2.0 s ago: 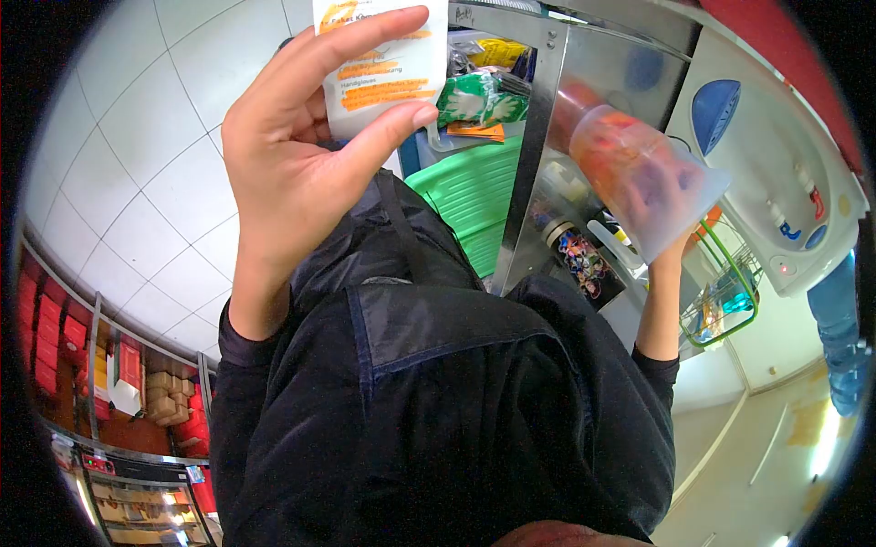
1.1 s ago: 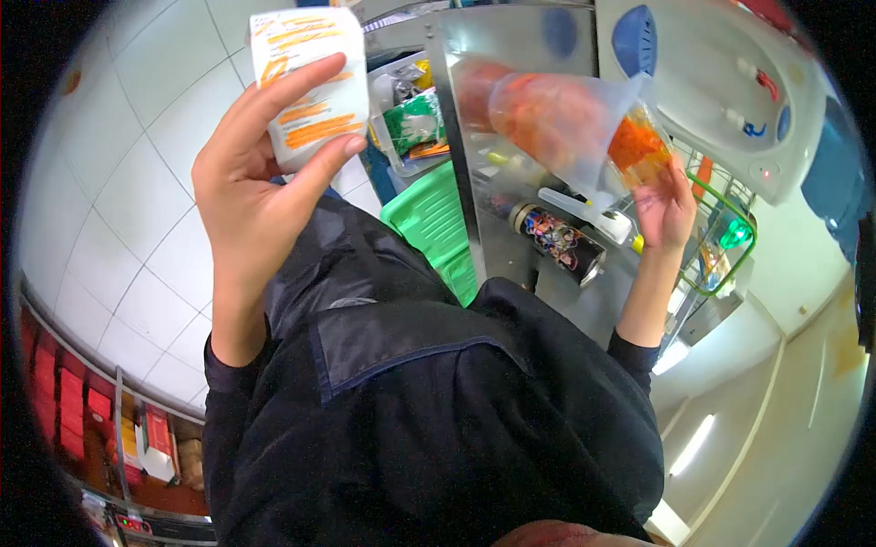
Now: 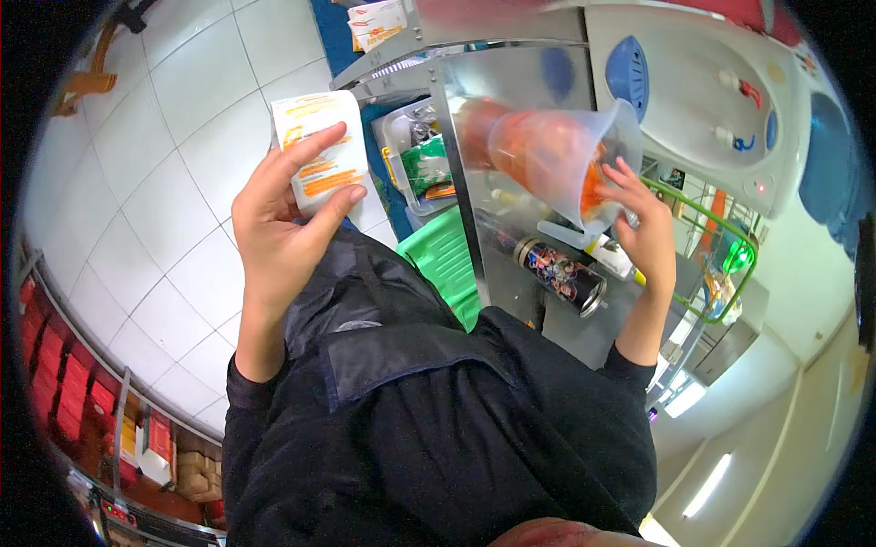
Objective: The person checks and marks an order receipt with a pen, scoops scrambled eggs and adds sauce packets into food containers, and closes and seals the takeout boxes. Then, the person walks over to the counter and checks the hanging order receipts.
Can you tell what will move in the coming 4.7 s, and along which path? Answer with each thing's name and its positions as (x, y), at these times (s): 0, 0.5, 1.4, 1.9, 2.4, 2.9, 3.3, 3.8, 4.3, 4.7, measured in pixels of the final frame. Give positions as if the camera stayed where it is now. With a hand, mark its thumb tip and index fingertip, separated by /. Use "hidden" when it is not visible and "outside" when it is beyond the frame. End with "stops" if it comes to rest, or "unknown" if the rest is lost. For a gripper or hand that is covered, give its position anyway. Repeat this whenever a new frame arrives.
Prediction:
white receipt with orange highlights: (320, 148) (302, 76) (315, 34) (339, 22) (429, 65) (277, 94) (264, 136) (309, 153) (363, 151) (520, 151)
bunch of orange sauce packets: hidden hidden hidden (617, 134) (680, 168) (660, 192) (627, 180) (608, 175) (638, 186) (627, 228)
left hand: (355, 191)/(336, 125) (328, 109)/(321, 57) (334, 66)/(331, 21) (358, 62)/(362, 11) (455, 124)/(450, 47) (336, 159)/(303, 59) (324, 188)/(288, 92) (363, 207)/(334, 112) (394, 208)/(377, 123) (519, 185)/(535, 118)
right hand: (621, 202)/(611, 180) (556, 122)/(555, 119) (538, 124)/(536, 129) (635, 191)/(622, 161) (647, 187)/(644, 159) (629, 177)/(626, 165) (615, 152)/(613, 131) (590, 143)/(577, 127) (617, 164)/(607, 144) (622, 193)/(619, 183)

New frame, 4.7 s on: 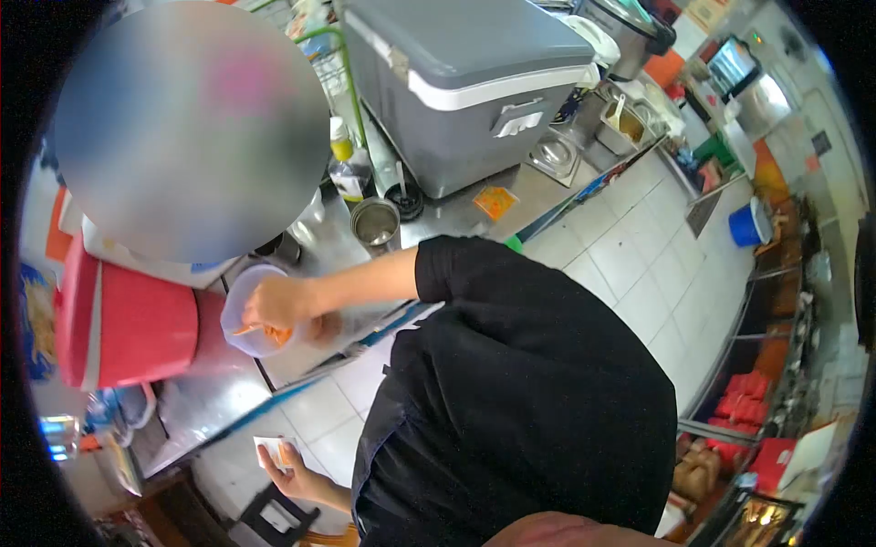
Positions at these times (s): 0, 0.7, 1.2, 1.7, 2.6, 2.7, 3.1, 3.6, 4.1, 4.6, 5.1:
white receipt with orange highlights: (272, 453) outside outside outside outside outside outside outside outside outside outside
bunch of orange sauce packets: (271, 330) (222, 394) outside outside outside stops
left hand: (283, 446)/(260, 446) outside outside outside unknown
right hand: (260, 327)/(258, 325) (221, 370)/(216, 365) outside outside outside outside outside unknown

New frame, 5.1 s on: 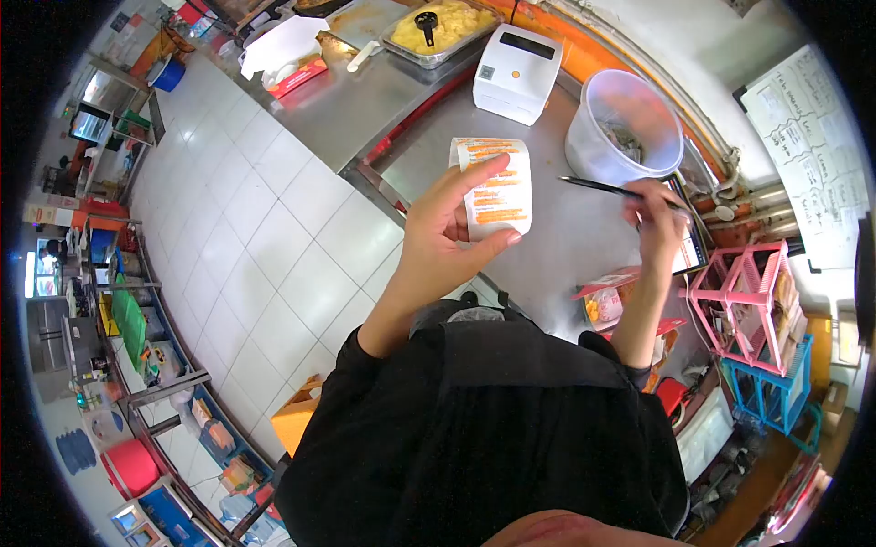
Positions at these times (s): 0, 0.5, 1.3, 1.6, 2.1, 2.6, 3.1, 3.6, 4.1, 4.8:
white receipt with orange highlights: (494, 186) (498, 193) (518, 195) (542, 204) (661, 249) (655, 298) stops
red takeout box of noodles: (657, 353) (657, 353) (657, 353) (657, 353) (657, 353) (640, 349) (632, 348) (623, 349) (623, 354) (614, 351)
black pen: (619, 191) (578, 292) (615, 286) (738, 335) (701, 399) hidden hidden hidden hidden hidden
left hand: (517, 238)/(507, 160) (520, 241)/(516, 169) (547, 248)/(551, 178) (597, 259)/(609, 207) (696, 279)/(709, 265) (607, 355)/(627, 339) (611, 353)/(619, 330) (600, 363)/(605, 343) (604, 360)/(608, 343) (597, 349)/(593, 339)
right hand: (648, 191)/(633, 187) (564, 290)/(572, 272) (598, 271)/(606, 263) (737, 318)/(739, 314) (698, 411)/(697, 412) (670, 333)/(669, 317) (662, 353)/(664, 342) (650, 355)/(657, 340) (651, 359)/(658, 342) (647, 347)/(644, 338)

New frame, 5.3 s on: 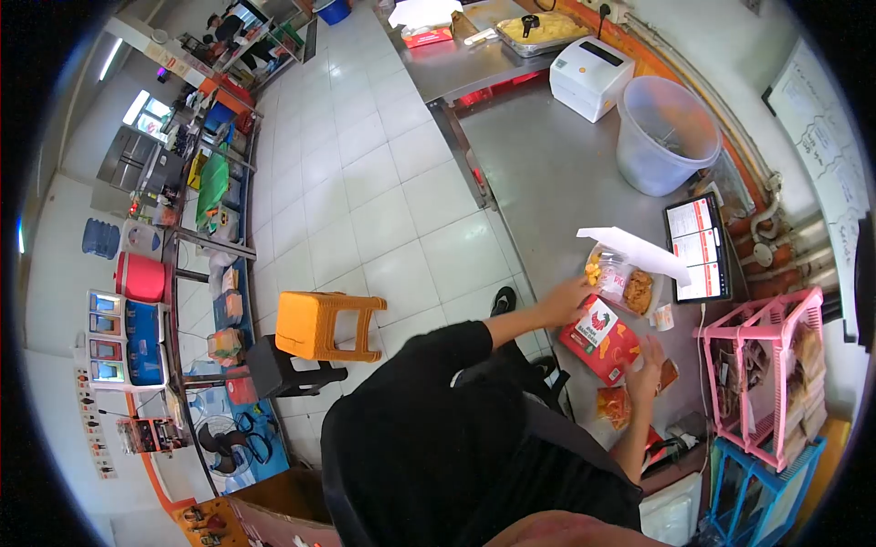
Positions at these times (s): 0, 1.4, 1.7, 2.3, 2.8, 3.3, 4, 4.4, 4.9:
red takeout box of noodles: (602, 341) (625, 356) (625, 356) (625, 356) (625, 356) (625, 352) (628, 345) stops
red takeout box of chicken, rice and egg: (623, 280) (623, 280) (623, 280) (623, 280) (623, 280) (623, 280) (610, 247) (592, 217) (586, 217)
left hand: (587, 322)/(596, 295) (598, 372)/(625, 361) (601, 370)/(620, 362) (604, 364)/(625, 364) (602, 363)/(623, 370) (601, 349)/(610, 322) (594, 201)/(615, 201) (571, 190)/(589, 182) (575, 179)/(587, 173)
right hand: (621, 363)/(644, 339) (620, 480)/(636, 488) (616, 479)/(613, 480) (607, 479)/(604, 475) (602, 372)/(595, 377) (634, 389)/(636, 387) (649, 254)/(650, 241) (602, 240)/(622, 228) (611, 229)/(625, 224)

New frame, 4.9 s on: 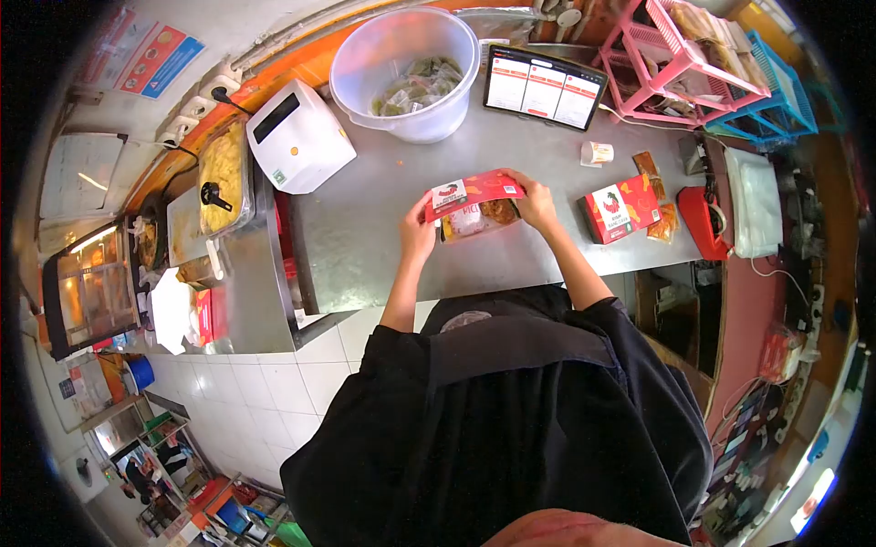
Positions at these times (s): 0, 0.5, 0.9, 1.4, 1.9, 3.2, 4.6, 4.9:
left hand: (435, 208)/(429, 191) (429, 218)/(418, 206) (429, 217)/(423, 210) (423, 212)/(418, 203) (443, 200)/(430, 177) (458, 210)/(436, 180) (455, 224)/(426, 177) (447, 241)/(445, 176)
right hand: (508, 188)/(505, 169) (509, 184)/(512, 187) (512, 189)/(511, 189) (501, 191)/(503, 182) (523, 104)/(516, 75) (506, 139)/(514, 98) (498, 199)/(489, 159) (512, 229)/(479, 176)

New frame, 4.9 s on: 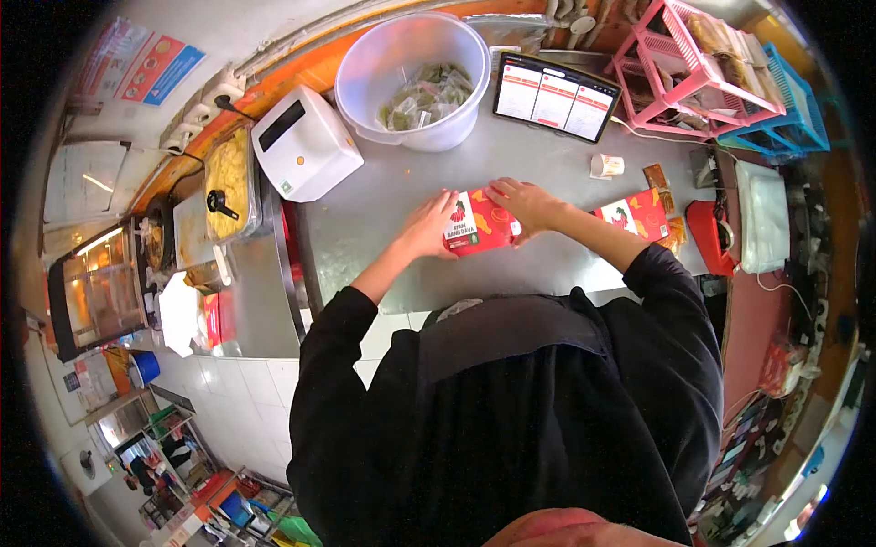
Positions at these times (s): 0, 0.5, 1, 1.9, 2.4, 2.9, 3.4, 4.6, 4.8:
red takeout box of chicken, rice and egg: (479, 222) (475, 219) (480, 217) (511, 225) (507, 241) (494, 238) stops
left hand: (454, 255)/(454, 190) (449, 250)/(454, 193) (465, 252)/(459, 199) (529, 256)/(523, 206) (516, 257)/(528, 190) (511, 256)/(525, 194) (510, 242)/(516, 189) (491, 271)/(490, 209) (464, 277)/(471, 218)
right hand: (520, 245)/(488, 191) (517, 238)/(481, 199) (494, 248)/(480, 214) (539, 201)/(536, 201) (548, 247)/(541, 212) (539, 257)/(534, 222) (530, 241)/(536, 212) (539, 254)/(518, 218) (537, 248)/(497, 220)

